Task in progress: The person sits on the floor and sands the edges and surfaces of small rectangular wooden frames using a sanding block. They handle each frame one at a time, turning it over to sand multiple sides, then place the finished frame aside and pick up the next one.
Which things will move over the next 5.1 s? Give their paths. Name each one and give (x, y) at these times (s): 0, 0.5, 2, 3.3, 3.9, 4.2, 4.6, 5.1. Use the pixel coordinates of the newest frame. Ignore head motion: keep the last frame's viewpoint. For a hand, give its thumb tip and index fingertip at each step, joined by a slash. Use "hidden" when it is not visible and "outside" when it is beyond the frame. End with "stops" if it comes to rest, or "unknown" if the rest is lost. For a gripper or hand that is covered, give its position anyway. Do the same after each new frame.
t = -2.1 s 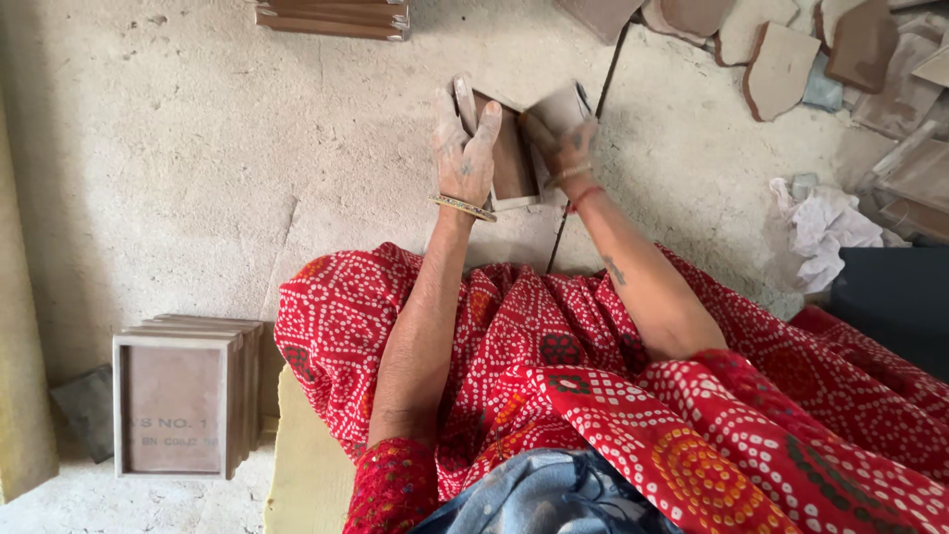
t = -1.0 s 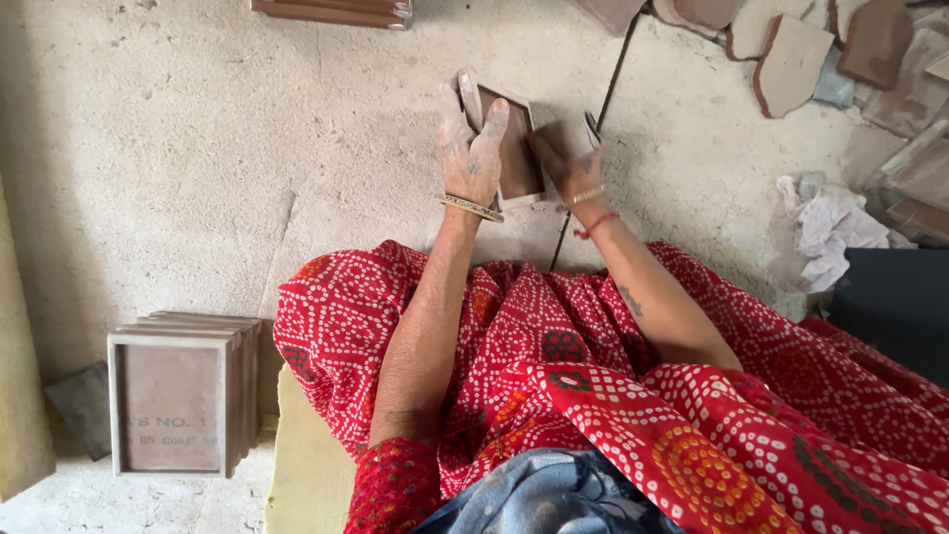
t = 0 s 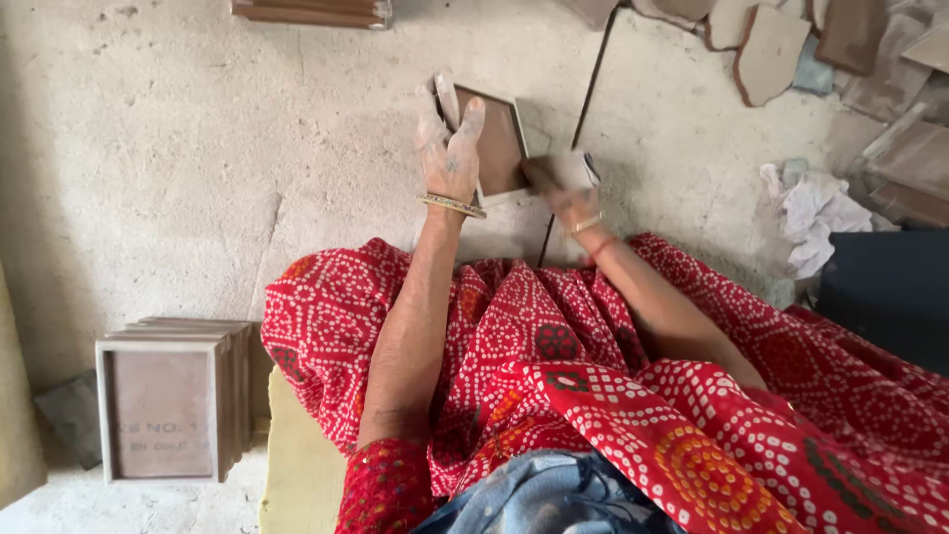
small rectangular wooden frame: (488, 142) (491, 145) (456, 130) (479, 161) stops
sandpaper sanding block: (564, 172) (550, 119) (550, 157) (520, 104) (513, 92) (546, 199) (519, 105) (516, 91)
left hand: (479, 100)/(430, 74) (483, 102)/(434, 76) (450, 108)/(400, 47) (459, 134)/(437, 71) (452, 132)/(433, 67) (454, 126)/(438, 57) (454, 123)/(432, 54) (458, 129)/(439, 61)
right hand: (530, 163)/(520, 148) (521, 122)/(512, 105) (505, 171)/(515, 170) (477, 101)/(480, 96) (485, 113)/(480, 94) (518, 199)/(513, 177) (495, 127)/(471, 97) (496, 147)/(475, 92)

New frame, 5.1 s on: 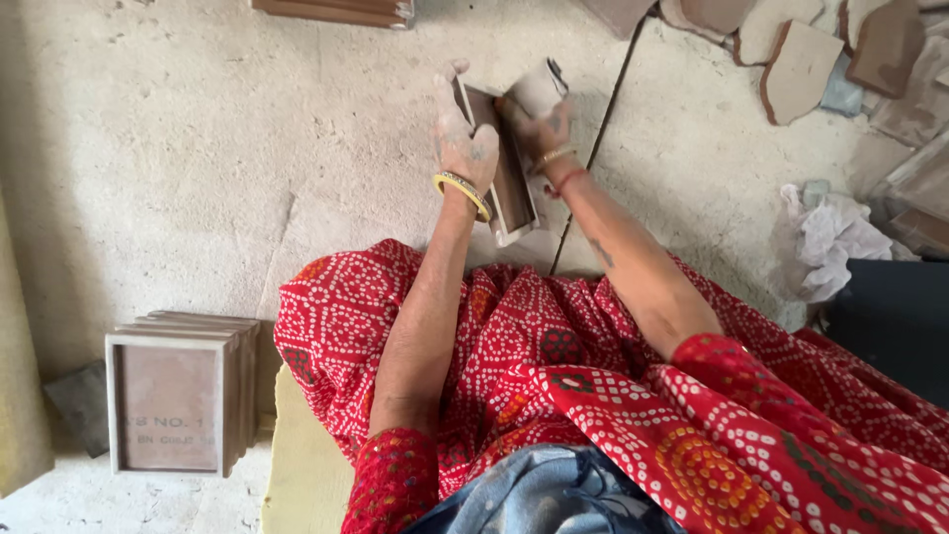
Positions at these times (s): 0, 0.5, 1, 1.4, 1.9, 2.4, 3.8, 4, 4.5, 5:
small rectangular wooden frame: (497, 162) (496, 162) (497, 162) (486, 162) (493, 97) (455, 116) (530, 147) stops
sandpaper sanding block: (535, 92) (535, 112) (547, 170) (543, 158) (614, 151) (575, 172) (585, 120) (580, 129) (575, 115) (587, 124)
left hand: (476, 132)/(460, 61) (476, 129)/(458, 55) (480, 135)/(466, 70) (471, 119)/(444, 80) (480, 105)/(461, 100) (436, 110)/(394, 59) (539, 108)/(493, 59) (531, 115)/(497, 67) (530, 110)/(476, 67) (535, 107)/(490, 56)
right hand: (511, 148)/(493, 91) (507, 120)/(493, 103) (522, 171)/(508, 150) (503, 168)/(499, 151) (579, 154)/(567, 156) (537, 183)/(538, 193) (555, 134)/(550, 120) (548, 125)/(552, 129) (551, 136)/(543, 118) (549, 124)/(551, 126)

